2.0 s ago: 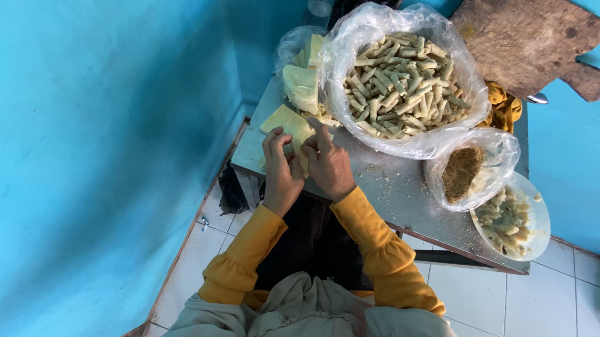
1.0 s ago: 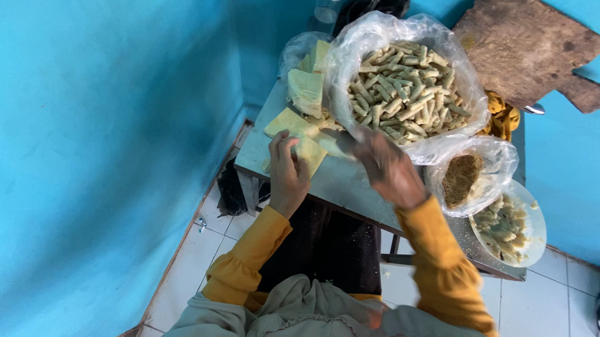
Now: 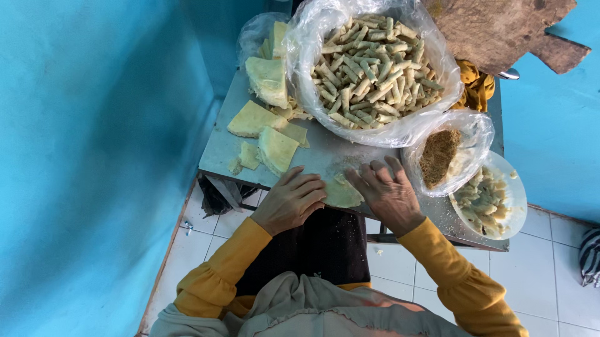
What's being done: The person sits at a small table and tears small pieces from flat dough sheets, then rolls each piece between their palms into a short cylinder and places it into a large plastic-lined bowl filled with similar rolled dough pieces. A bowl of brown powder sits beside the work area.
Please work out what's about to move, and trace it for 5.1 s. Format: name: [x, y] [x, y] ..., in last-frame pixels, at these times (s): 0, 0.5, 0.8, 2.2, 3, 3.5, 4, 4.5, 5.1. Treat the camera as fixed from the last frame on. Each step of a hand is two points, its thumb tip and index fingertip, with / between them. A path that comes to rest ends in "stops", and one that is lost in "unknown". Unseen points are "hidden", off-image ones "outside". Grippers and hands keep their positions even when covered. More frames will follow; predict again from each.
thin yellow dough wrapper: [340, 193] [339, 194] [335, 192] [334, 193] [341, 191] [341, 189] [339, 184] [337, 185] [339, 179]
left hand: [321, 206]/[323, 195] [322, 206]/[322, 195] [319, 203]/[321, 189] [322, 201]/[315, 187] [328, 195]/[325, 190] [326, 206]/[337, 194] [329, 190]/[333, 184] [335, 185]/[333, 182] [325, 189]/[329, 181]
right hand: [359, 193]/[346, 166] [347, 205]/[335, 172] [358, 197]/[351, 182] [341, 187]/[344, 179] [363, 192]/[362, 170] [354, 204]/[354, 178] [343, 185]/[345, 158] [345, 183]/[347, 156] [348, 180]/[348, 162]

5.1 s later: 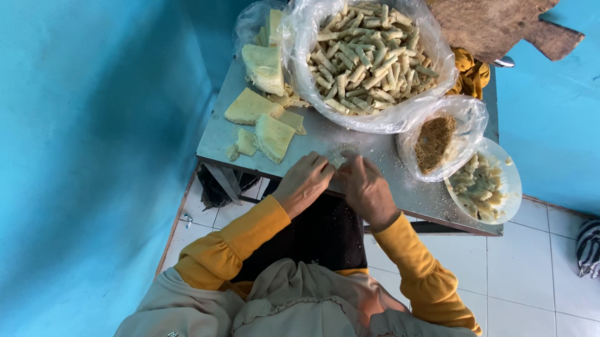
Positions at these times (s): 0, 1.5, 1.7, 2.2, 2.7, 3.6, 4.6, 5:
thin yellow dough wrapper: hidden [270, 145] [280, 145] [348, 125] [343, 170] [339, 173] [351, 184] [344, 184]
left hand: [323, 179]/[326, 171] [254, 138]/[256, 124] [262, 137]/[263, 121] [270, 131]/[271, 122] [337, 194]/[337, 180] [317, 153]/[309, 142] [336, 193]/[335, 186] [330, 192]/[334, 185]
right hand: [345, 169]/[345, 151] [278, 141]/[279, 115] [289, 135]/[289, 116] [366, 119]/[370, 104] [360, 160]/[361, 146] [351, 180]/[351, 165] [354, 196]/[348, 164] [359, 179]/[346, 156]

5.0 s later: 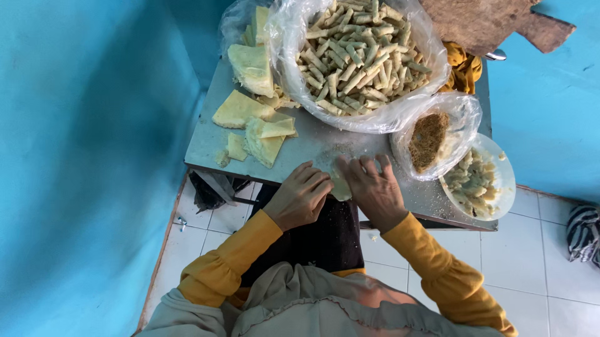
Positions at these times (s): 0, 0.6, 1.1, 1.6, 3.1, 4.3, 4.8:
left hand: [325, 193]/[329, 185] [323, 195]/[324, 190] [324, 197]/[324, 190] [329, 195]/[328, 188] [331, 202]/[337, 192] [332, 175]/[329, 173] [325, 179]/[328, 170]
right hand: [354, 179]/[340, 156] [433, 148]/[423, 138] [410, 132]/[418, 113] [421, 130]/[436, 116] [356, 191]/[358, 165] [348, 180]/[350, 146] [351, 175]/[351, 153]

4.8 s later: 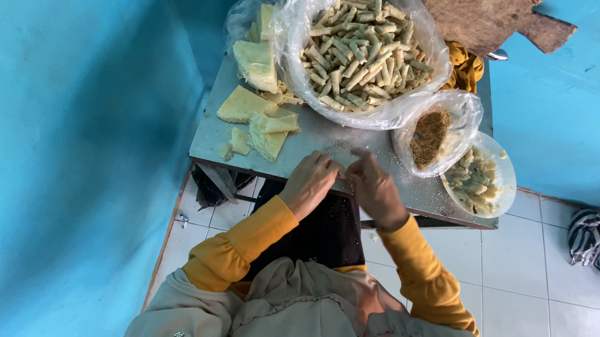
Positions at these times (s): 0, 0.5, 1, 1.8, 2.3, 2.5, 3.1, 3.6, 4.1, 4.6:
thin yellow dough wrapper: [280, 124] [280, 124] [280, 124] [323, 158] [334, 178] [331, 174] [341, 179] stops
left hand: [327, 176]/[330, 167] [331, 191]/[330, 172] [269, 142]/[262, 120] [307, 157]/[307, 141] [326, 172]/[322, 171] [337, 184]/[331, 177] [323, 196]/[321, 177] [321, 195]/[323, 180] [328, 196]/[327, 185] [329, 197]/[329, 187]
right hand: [353, 172]/[353, 150] [353, 189]/[349, 163] [348, 151]/[344, 121] [336, 152]/[335, 129] [347, 170]/[356, 142] [332, 157]/[333, 135] [474, 203]/[461, 183] [441, 209]/[447, 190] [382, 191]/[353, 164] [364, 189]/[351, 164]

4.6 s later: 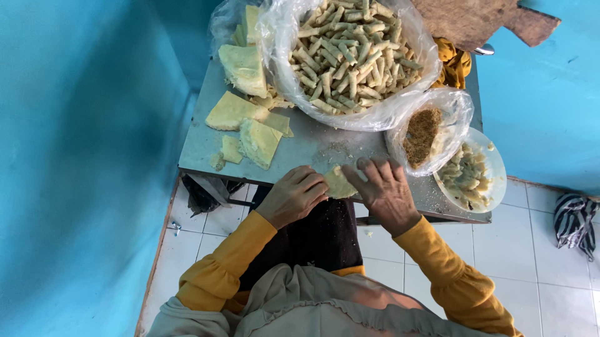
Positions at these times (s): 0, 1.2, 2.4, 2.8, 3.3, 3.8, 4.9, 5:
left hand: [325, 199]/[324, 189] [325, 198]/[324, 188] [326, 197]/[324, 188] [321, 194]/[316, 180] [324, 191]/[320, 184] [327, 198]/[334, 184] [332, 174]/[328, 169] [324, 172]/[324, 168]
right hand: [359, 188]/[345, 164] [385, 192]/[373, 178] [410, 145]/[423, 114] [346, 190]/[340, 173] [360, 183]/[364, 156] [354, 188]/[360, 158] [346, 177]/[353, 136] [344, 177]/[352, 143]

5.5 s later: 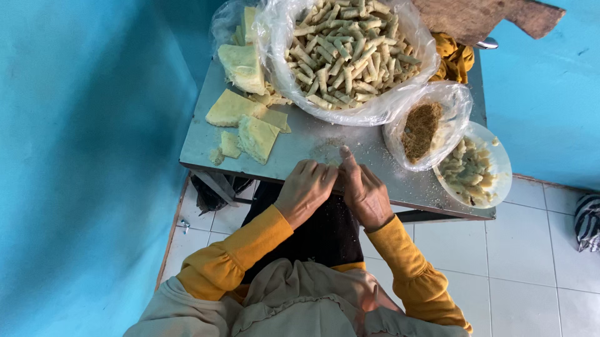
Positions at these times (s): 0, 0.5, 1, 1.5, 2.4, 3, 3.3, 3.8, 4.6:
thin yellow dough wrapper: [339, 171] [336, 158] hidden hidden hidden hidden hidden hidden hidden
thin yellow dough wrapper: hidden hidden hidden [265, 145] [322, 174] [332, 170] [339, 174] stops
left hand: [326, 180]/[328, 168] [321, 165]/[313, 135] [238, 143]/[239, 128] [243, 138]/[245, 124] [312, 170]/[324, 169] [313, 176]/[316, 159] [322, 194]/[323, 185] [322, 193]/[321, 186] [322, 191]/[319, 177]
right hand: [344, 172]/[349, 146] [350, 167]/[347, 131] [305, 130]/[294, 100] [271, 133]/[277, 101] [337, 172]/[349, 150] [351, 180]/[338, 168] [364, 182]/[348, 155] [341, 187]/[333, 153] [423, 127]/[419, 112]

